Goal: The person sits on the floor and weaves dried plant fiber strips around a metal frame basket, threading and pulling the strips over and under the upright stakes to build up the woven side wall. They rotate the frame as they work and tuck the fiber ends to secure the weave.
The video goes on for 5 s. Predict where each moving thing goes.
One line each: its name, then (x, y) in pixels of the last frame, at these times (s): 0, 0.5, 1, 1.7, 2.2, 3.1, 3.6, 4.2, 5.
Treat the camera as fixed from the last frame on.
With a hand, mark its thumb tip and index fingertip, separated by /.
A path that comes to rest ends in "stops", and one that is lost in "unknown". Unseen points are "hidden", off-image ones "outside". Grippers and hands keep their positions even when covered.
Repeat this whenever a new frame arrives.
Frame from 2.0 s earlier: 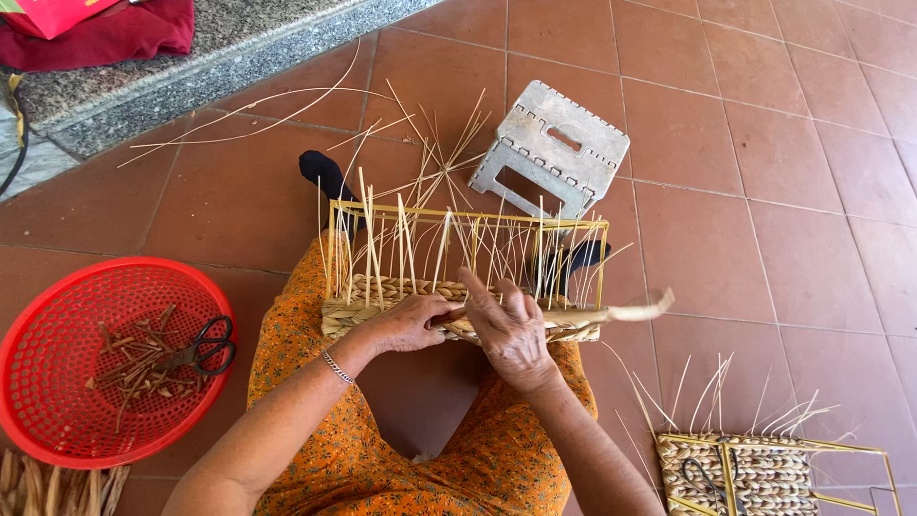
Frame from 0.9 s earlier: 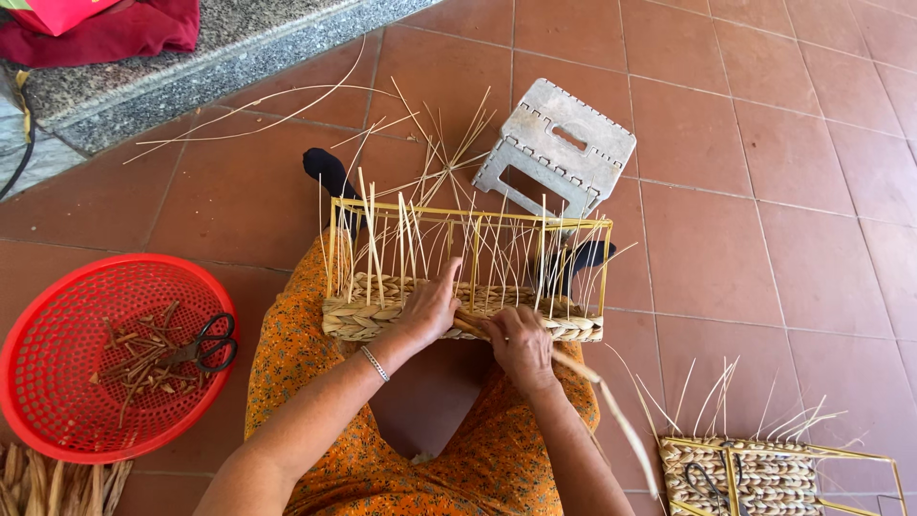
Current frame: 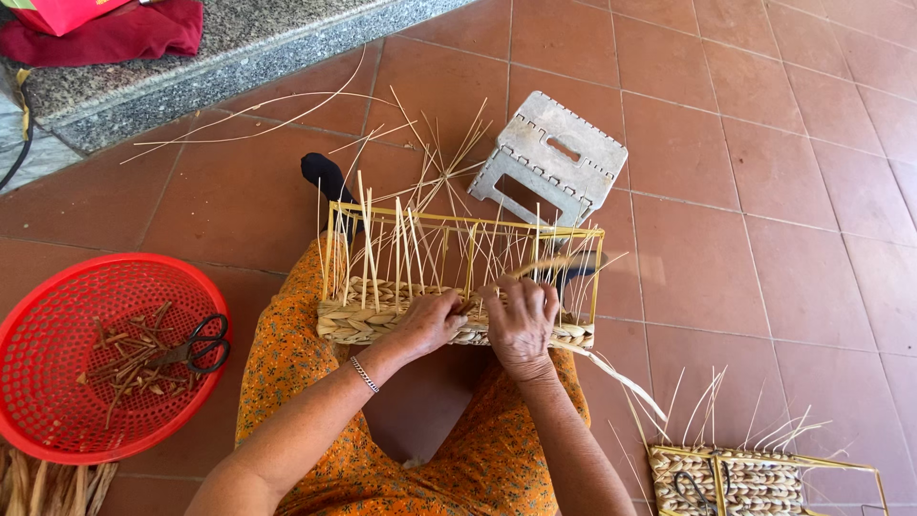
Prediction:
long dried fiber strip: (599, 364) (595, 364) (587, 389) (582, 425) (536, 414) (583, 396) (575, 387) (611, 378) (586, 453)
tan dried fiber strip: (542, 267) (485, 204) (477, 255) (558, 325) (569, 373) (611, 421) (618, 373) (524, 399) (495, 434)
left hand: (463, 321)/(456, 314) (457, 304)/(458, 299) (454, 318)/(458, 315) (330, 281)/(321, 270) (318, 244)/(314, 243) (474, 303)/(465, 310) (453, 319)/(471, 308) (466, 323)/(472, 303) (475, 310)/(478, 308)
right hand: (497, 295)/(492, 295) (472, 297)/(466, 294) (502, 295)/(494, 307) (568, 328)/(553, 343) (556, 351)/(541, 377) (477, 374)/(484, 324) (510, 327)/(517, 321) (494, 341)/(506, 319) (476, 371)/(494, 350)

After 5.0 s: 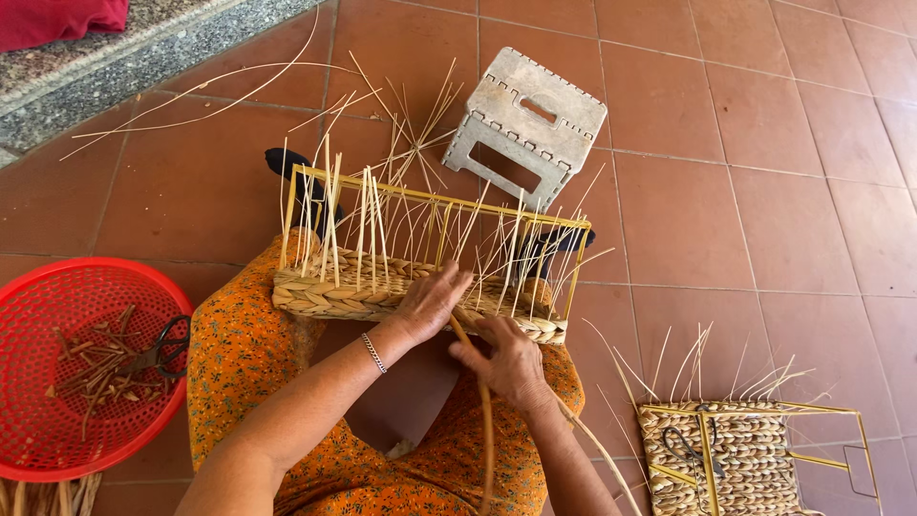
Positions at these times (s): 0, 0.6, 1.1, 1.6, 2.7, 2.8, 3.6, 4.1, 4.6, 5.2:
yellow metal frame basket with partly woven wall: (427, 265) (425, 263) (425, 265) (421, 266) (422, 266) (419, 267) (386, 264) (387, 261) (400, 265) (420, 265)
long dried fiber strip: (576, 420) (592, 421) (519, 409) (502, 418) (515, 403) (512, 408) (478, 413) (481, 418) (497, 412) (513, 419)
tan dried fiber strip: (486, 409) (559, 336) (565, 332) (565, 329) (510, 333) (507, 326) (498, 338) (500, 337) (509, 334) (546, 349)
pale flat dried fiber strip: hidden hidden hidden hidden hidden hidden outside (594, 413) (618, 434) (581, 398)
left hand: (458, 286)/(461, 284) (447, 308)/(460, 306) (468, 310)/(456, 312) (465, 332)/(445, 322) (459, 288)/(456, 270) (459, 290)/(448, 275) (424, 294)/(421, 284) (426, 294)/(425, 284) (439, 298)/(440, 290) (439, 318)/(447, 315)
right hand: (462, 348)/(479, 326) (498, 299)/(495, 307) (502, 305)/(514, 311) (497, 306)/(508, 318) (497, 323)/(504, 319) (515, 327)/(520, 324) (445, 495)/(465, 488) (584, 429)/(600, 415) (593, 376)/(598, 375) (485, 320)/(494, 315)

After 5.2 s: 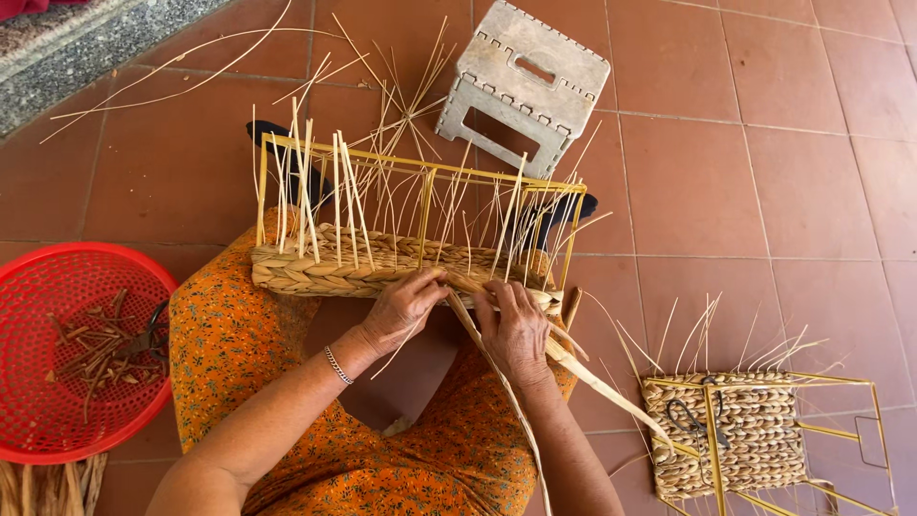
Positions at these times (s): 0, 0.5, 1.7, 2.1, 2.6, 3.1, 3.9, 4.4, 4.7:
long dried fiber strip: (512, 394) (497, 367) (500, 298) (616, 284) (601, 282) (599, 339) (601, 338) (603, 337) (597, 331)
pale flat dried fiber strip: (580, 373) (578, 357) (587, 360) (615, 401) (545, 344) (561, 388) (629, 361) (572, 282) (552, 260)
left hand: (435, 294)/(443, 291) (437, 303)/(441, 299) (471, 270)/(473, 270) (467, 300)/(465, 284) (473, 283)/(465, 278) (471, 260)/(470, 255) (468, 292)/(487, 281) (471, 266)/(468, 263) (472, 259)/(466, 254)
right hand: (482, 296)/(491, 290) (461, 290)/(486, 295) (505, 318)/(501, 305) (502, 266)/(493, 266) (487, 284)/(509, 276) (489, 291)/(513, 298) (540, 313)/(540, 301) (510, 260)/(512, 269) (495, 260)/(502, 259)

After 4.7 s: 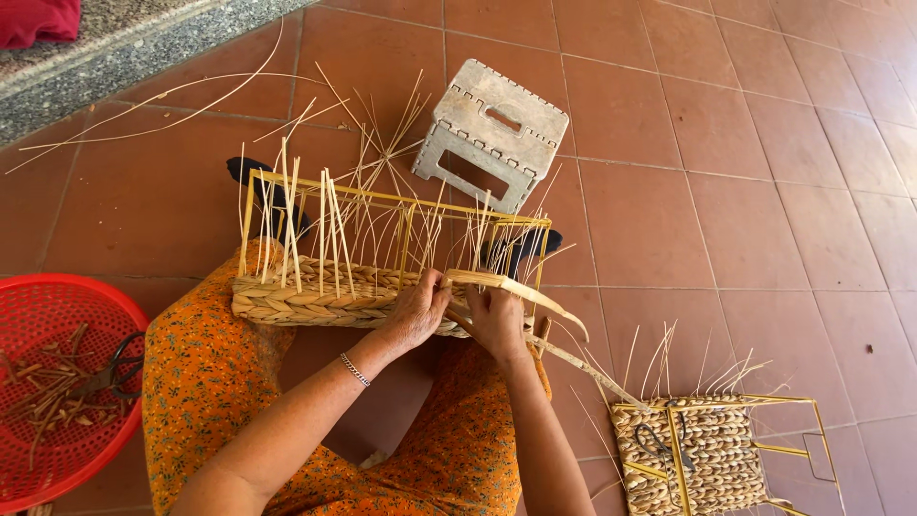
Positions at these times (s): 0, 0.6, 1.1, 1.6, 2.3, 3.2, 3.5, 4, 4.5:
yellow metal frame basket with partly woven wall: (387, 268) (387, 266) (385, 268) (385, 269) (384, 271) (419, 276) (417, 276) (409, 281) (389, 282)
long dried fiber strip: (566, 357) (572, 359) (562, 406) (582, 410) (567, 411) (514, 356) stops
pale flat dried fiber strip: (523, 291) (517, 268) (546, 285) (555, 320) (565, 364) (523, 312) stops
left hand: (448, 291)/(442, 286) (442, 282)/(440, 286) (465, 299)/(460, 297) (460, 284)/(455, 292) (470, 289)/(467, 278) (301, 307)/(292, 297) (292, 306)/(286, 296) (408, 271)/(408, 255) (417, 229)/(423, 236)
right hand: (469, 291)/(475, 291) (474, 284)/(481, 269) (477, 306)/(471, 288) (526, 308)/(533, 315) (479, 320)/(500, 335) (434, 278)/(437, 273) (430, 270)/(428, 265) (423, 276)/(425, 278) (420, 297)/(417, 286)

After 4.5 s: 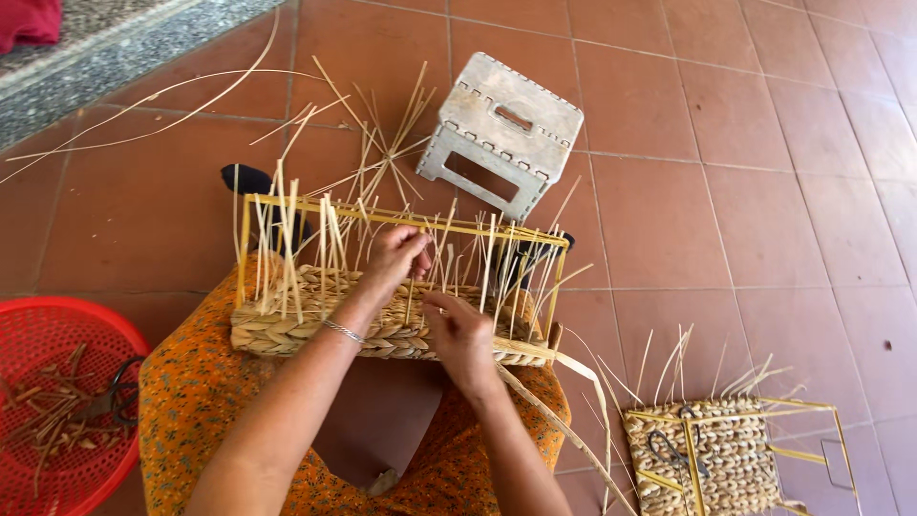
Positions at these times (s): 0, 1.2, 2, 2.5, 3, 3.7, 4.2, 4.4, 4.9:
yellow metal frame basket with partly woven wall: (396, 294) (379, 297) (375, 295) (372, 298) (381, 294) (424, 286) (430, 280) stops
left hand: (424, 236)/(430, 243) (488, 240)/(482, 242) (519, 236)/(513, 243) (526, 243)/(524, 246) (472, 185)/(482, 182) (271, 250)/(269, 242) (276, 248)/(267, 246) (284, 246)/(273, 233) (287, 207)/(281, 207)
right hand: (428, 310)/(425, 299) (547, 294)/(539, 302) (549, 292)/(543, 282) (553, 267)/(540, 261) (551, 288)/(539, 306) (569, 291)/(568, 302) (577, 287)/(574, 300) stops

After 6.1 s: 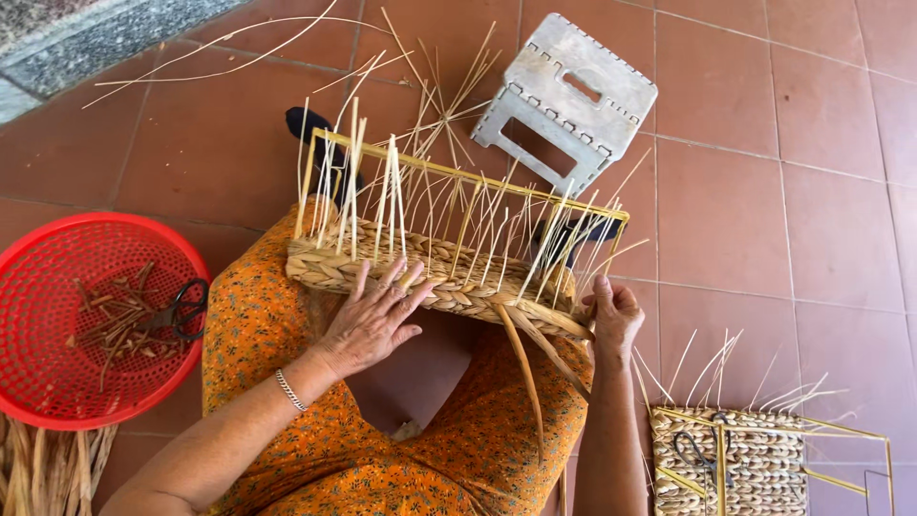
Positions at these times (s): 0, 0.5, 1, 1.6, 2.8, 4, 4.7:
yellow metal frame basket with partly woven wall: (451, 247) (445, 243) (433, 240) (432, 241) (428, 242) (425, 240) (420, 240)
long dried fiber strip: (556, 358) (556, 358) (553, 354) (621, 418) (709, 319) (667, 322) (651, 375)
pale flat dried fiber strip: (562, 321) (562, 321) (557, 313) (549, 320) hidden (622, 445) (546, 345)
left hand: (417, 329)/(425, 281) (432, 316)/(442, 281) (512, 291)/(507, 281) (504, 279)/(500, 258) (521, 297)/(514, 282) (516, 310)/(527, 290) (511, 279)/(515, 273)
right hand: (600, 279)/(597, 292) (593, 280)/(601, 285) (547, 309)/(564, 311) (523, 346)/(556, 332) (584, 280)/(574, 274) (526, 299)/(534, 290) (529, 305)/(548, 308)

